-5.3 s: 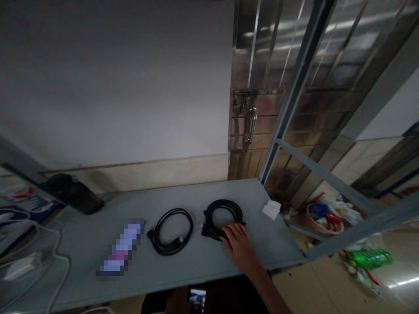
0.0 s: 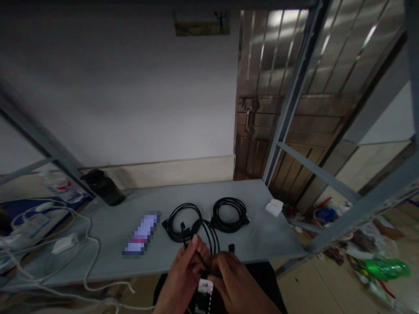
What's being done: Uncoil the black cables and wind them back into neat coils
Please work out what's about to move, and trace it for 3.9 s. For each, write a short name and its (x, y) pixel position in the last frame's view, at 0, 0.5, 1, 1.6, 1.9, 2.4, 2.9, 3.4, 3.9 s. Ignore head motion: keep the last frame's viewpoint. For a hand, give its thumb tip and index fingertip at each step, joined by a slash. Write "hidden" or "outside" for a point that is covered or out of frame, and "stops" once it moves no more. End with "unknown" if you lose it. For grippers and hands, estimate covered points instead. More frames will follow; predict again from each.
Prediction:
black cable: (204, 244) (190, 218) (187, 220) stops
black cable: (230, 214) (230, 214) (230, 214) (230, 214) (230, 214) (234, 217) (235, 217) (238, 215) (250, 204)
left hand: (199, 237)/(198, 255) (183, 216)/(176, 223) (175, 226)/(172, 219) (190, 235)/(188, 229) (190, 236)/(187, 229) (190, 237)/(185, 228) (189, 234)/(184, 227) (187, 233)/(182, 226) (185, 233)/(181, 227)
right hand: (214, 279)/(207, 270) (191, 237)/(194, 233) (193, 244)/(191, 231) (196, 233)/(195, 224) (212, 224)/(212, 215) (231, 231)/(232, 230) (233, 228)/(232, 229) (240, 220)/(238, 221) (265, 208)/(257, 214)

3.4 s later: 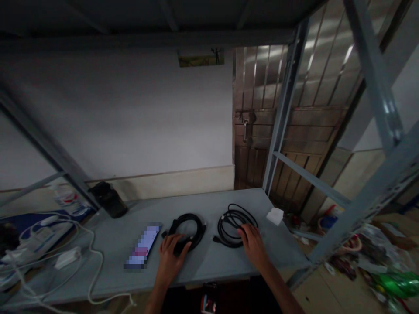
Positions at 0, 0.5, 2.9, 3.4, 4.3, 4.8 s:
black cable: (238, 224) (248, 212) (219, 257) (213, 255) (198, 261) (189, 234)
left hand: (189, 244)/(184, 237) (187, 244)/(183, 238) (164, 265)/(164, 262) unknown
right hand: (240, 229)/(239, 230) (262, 216)/(255, 222) (291, 272)/(271, 271) (210, 285)/(201, 284) (205, 298)/(197, 282) (185, 274)/(192, 260)

